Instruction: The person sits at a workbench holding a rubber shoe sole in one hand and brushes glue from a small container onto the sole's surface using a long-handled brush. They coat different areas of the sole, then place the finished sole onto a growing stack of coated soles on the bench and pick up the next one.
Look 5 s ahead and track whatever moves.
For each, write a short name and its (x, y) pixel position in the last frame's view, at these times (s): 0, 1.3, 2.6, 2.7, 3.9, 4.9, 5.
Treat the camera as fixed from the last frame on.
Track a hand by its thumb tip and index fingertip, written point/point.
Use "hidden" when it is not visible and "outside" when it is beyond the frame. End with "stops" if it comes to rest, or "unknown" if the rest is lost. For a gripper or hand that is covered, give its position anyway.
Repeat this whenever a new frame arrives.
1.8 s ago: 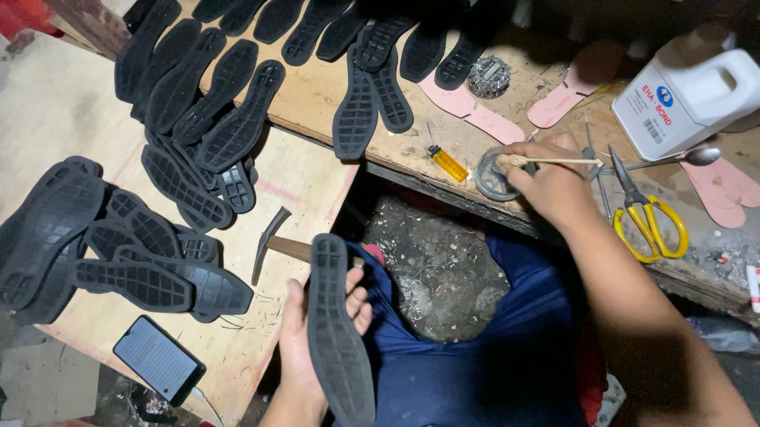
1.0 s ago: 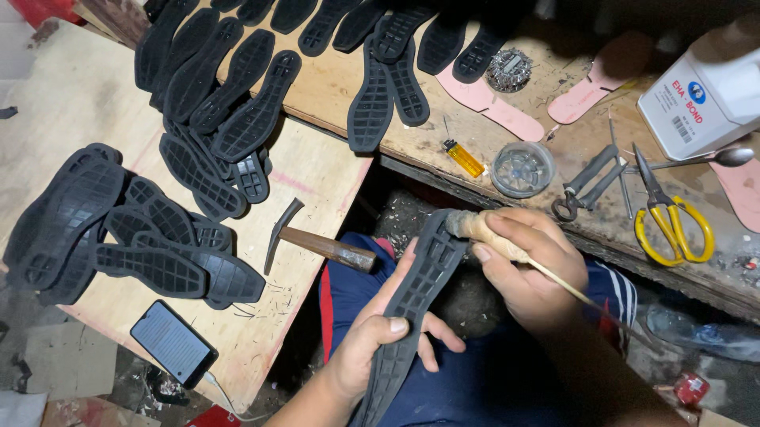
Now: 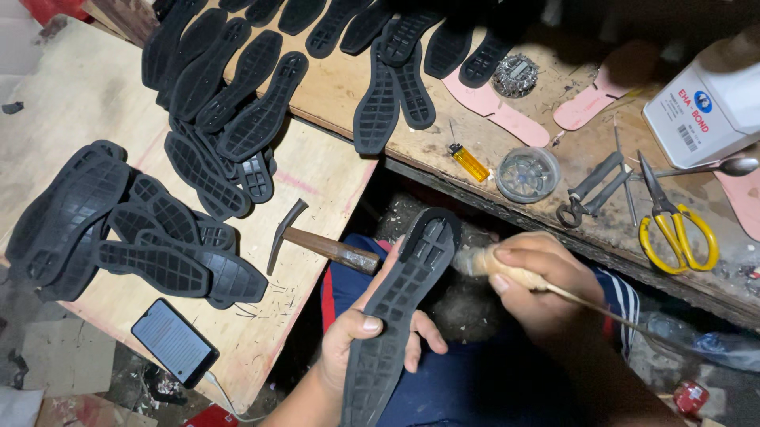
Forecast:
long-handled wooden glue brush: (552, 288) (520, 335) (515, 344) (500, 358) (569, 171) (496, 324) (500, 300)
black rubber shoe sole: (395, 311) (407, 281) (419, 238) (425, 250) (381, 251) (438, 253) (440, 252)
left hand: (370, 326)/(409, 241) (369, 260)/(426, 224) (383, 228)/(433, 191) (395, 230)/(433, 195) (283, 242)/(380, 185) (369, 211)/(444, 190) (373, 208)/(448, 188)
right hand: (495, 273)/(504, 248) (456, 320)/(458, 306) (453, 332)/(450, 312) (447, 343)/(435, 317) (532, 175)/(533, 163) (439, 316)/(442, 288) (441, 304)/(446, 279)

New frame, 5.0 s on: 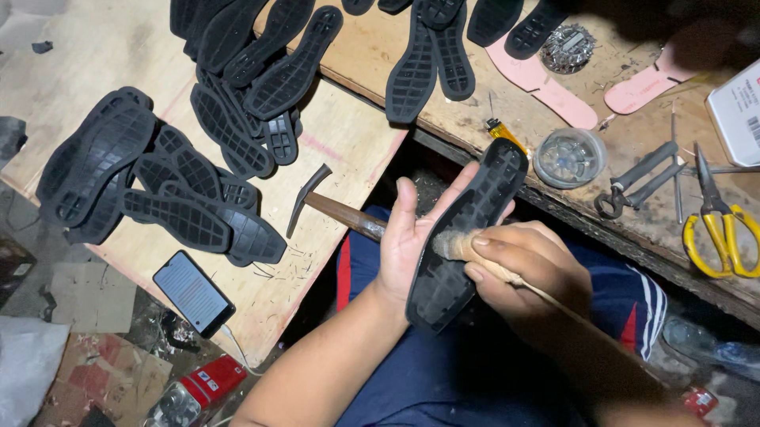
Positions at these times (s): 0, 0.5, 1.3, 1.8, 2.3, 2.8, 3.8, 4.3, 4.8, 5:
long-handled wooden glue brush: (527, 286) (494, 347) (588, 232) (501, 337) (530, 331) (531, 317) (616, 246) (608, 255) (556, 288) (591, 248)
black rubber shoe sole: (465, 231) (465, 230) (457, 263) (456, 212) (427, 193) (433, 213) (426, 263) (413, 281) (416, 290) (419, 290)
left hand: (402, 178)/(482, 165) (396, 179)/(485, 162) (388, 215)/(485, 198) (391, 171)/(463, 146) (352, 156)/(435, 123) (350, 171)/(446, 144) (394, 221)/(463, 214) (394, 240)/(464, 212) (403, 253)/(465, 222) (402, 258)/(463, 224)
right hand: (463, 283)/(473, 258) (449, 307)/(450, 286) (526, 211)/(549, 189) (445, 316)/(449, 294) (468, 307)/(471, 286) (478, 295)/(488, 271) (557, 227)/(567, 203) (555, 238)/(564, 214) (501, 265)/(519, 247) (531, 228)/(557, 202)

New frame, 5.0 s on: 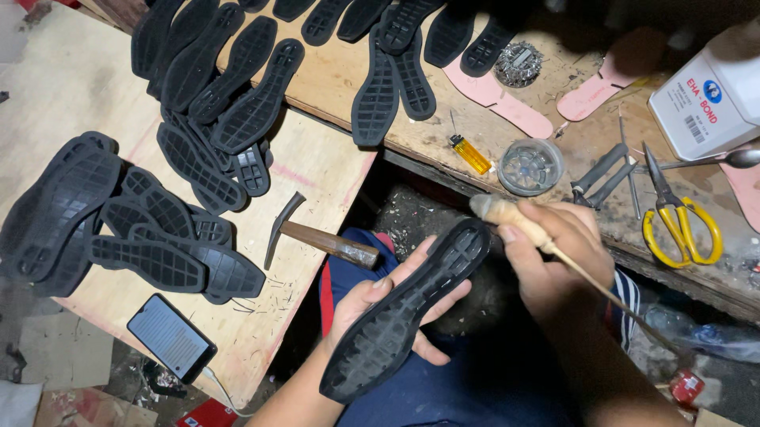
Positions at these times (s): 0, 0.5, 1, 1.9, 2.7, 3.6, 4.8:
long-handled wooden glue brush: (558, 253) (565, 263) (483, 344) (506, 303) (494, 305) (499, 283) (543, 287)
black rubber shoe sole: (401, 310) (395, 303) (411, 287) (428, 251) (422, 238) (423, 249) (277, 168)
left hand: (381, 280)/(438, 240) (368, 275)/(430, 240) (394, 250)/(438, 215) (369, 212)/(443, 196) (375, 194)/(445, 174) (397, 209)/(444, 181) (267, 183)/(267, 166)
right hand: (502, 238)/(521, 211) (508, 253)/(515, 234) (445, 299)/(447, 289) (443, 282)/(440, 276) (436, 298)/(436, 292) (442, 268)/(445, 248) (501, 280)/(503, 264)

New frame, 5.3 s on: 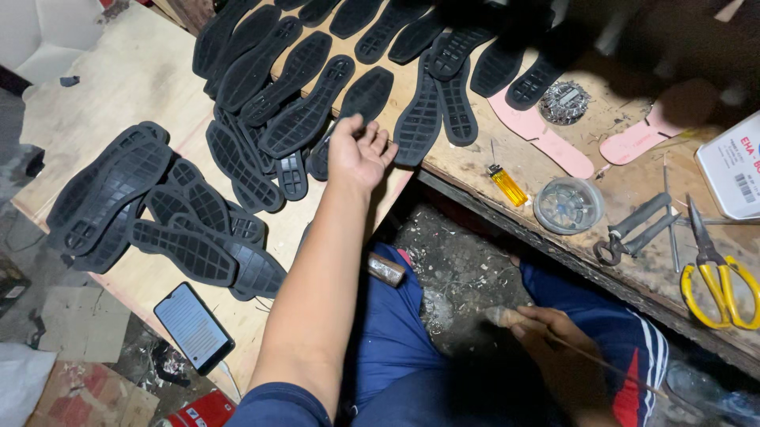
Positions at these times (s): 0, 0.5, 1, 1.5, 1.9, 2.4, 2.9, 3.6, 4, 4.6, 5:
long-handled wooden glue brush: (558, 339) (551, 340) (563, 340) (625, 225) (616, 210) (566, 295) (556, 321) (593, 317) (579, 316) (607, 215) (584, 306)
black rubber shoe sole: (420, 111) (420, 111) (392, 95) (368, 328) (400, 310) (451, 323) (452, 324) (428, 326) (430, 332) (427, 315) (435, 301)
left hand: (357, 115)/(367, 116) (400, 169)/(375, 144) (393, 110)/(387, 106) (343, 226)/(371, 224) (373, 266)/(423, 259) (446, 317)/(464, 244) (452, 350)/(466, 257) (403, 311)/(461, 327) (406, 319)/(456, 298) (402, 290)/(446, 256) (394, 315)/(448, 255)
right hand: (520, 328)/(524, 312) (511, 330)/(514, 311) (519, 327)/(524, 307) (578, 219)/(581, 201) (575, 196)/(587, 182) (511, 274)/(531, 250) (505, 276)/(530, 257) (528, 294)/(538, 272) (527, 289)/(542, 264) (570, 209)/(574, 198) (529, 290)/(536, 265)

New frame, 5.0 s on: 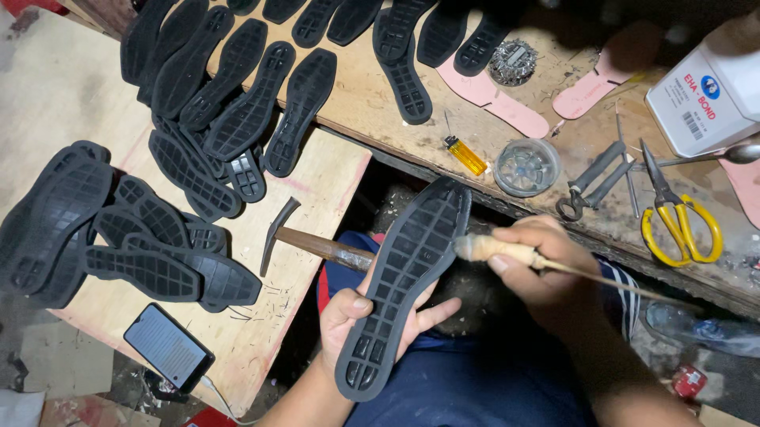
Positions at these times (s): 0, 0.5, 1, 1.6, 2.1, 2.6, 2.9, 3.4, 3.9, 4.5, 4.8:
long-handled wooden glue brush: (552, 266) (564, 257) (525, 311) (585, 217) (599, 162) (542, 273) (535, 313) (516, 324) (515, 305) (511, 402) outside
black rubber shoe sole: (404, 285) (405, 293) (412, 273) (401, 269) (404, 255) (428, 240) (427, 230) (421, 210) (443, 236) (452, 285) (440, 303)
left hand: (362, 305)/(412, 236) (359, 317)/(420, 240) (375, 291)/(419, 252) (368, 266)/(405, 240) (373, 271)/(415, 223) (398, 263)/(436, 211) (400, 250)/(433, 195) (398, 229)/(423, 173) (424, 242)/(451, 178) (375, 260)/(456, 220) (352, 275)/(447, 238)
right hand: (498, 258)/(502, 232) (508, 252)/(517, 229) (469, 290)/(478, 271) (531, 197)/(536, 186) (553, 164)/(560, 153) (485, 273)/(485, 249) (466, 307)/(472, 288) (455, 316)/(457, 303) (456, 298)/(462, 273) (446, 378)/(448, 356) (432, 379)/(434, 366)

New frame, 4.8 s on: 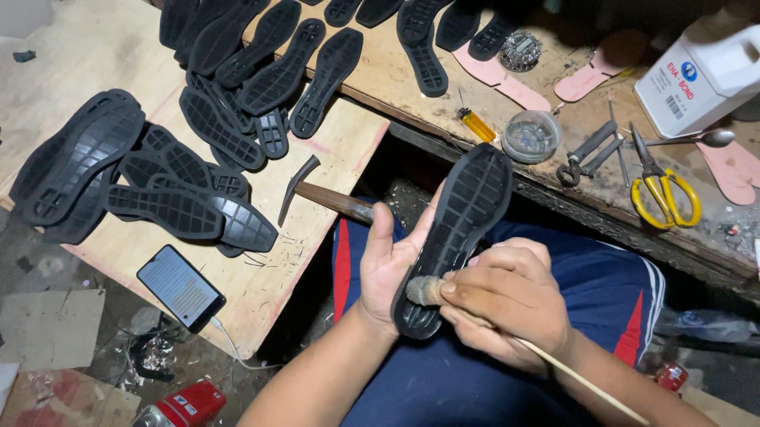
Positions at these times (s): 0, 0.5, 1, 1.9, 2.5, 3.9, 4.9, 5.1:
long-handled wooden glue brush: (508, 334) (559, 241) (549, 232) (534, 233) (540, 231) (511, 284) (513, 303) (509, 305)
black rubber shoe sole: (455, 237) (443, 267) (443, 261) (433, 268) (433, 271) (437, 194) (414, 179) (411, 183)
left hand: (377, 204)/(463, 183) (356, 232)/(455, 208) (382, 200)/(470, 188) (390, 211)/(460, 200) (413, 232)/(451, 205) (405, 145)/(453, 134) (375, 141)/(393, 114) (373, 143)/(392, 116)
right hand: (447, 297)/(453, 277) (488, 223)/(501, 197) (500, 212)/(514, 188) (487, 218)/(499, 199) (493, 207)/(511, 191) (450, 287)/(450, 268) (457, 285)/(462, 269) (451, 291)/(456, 273)

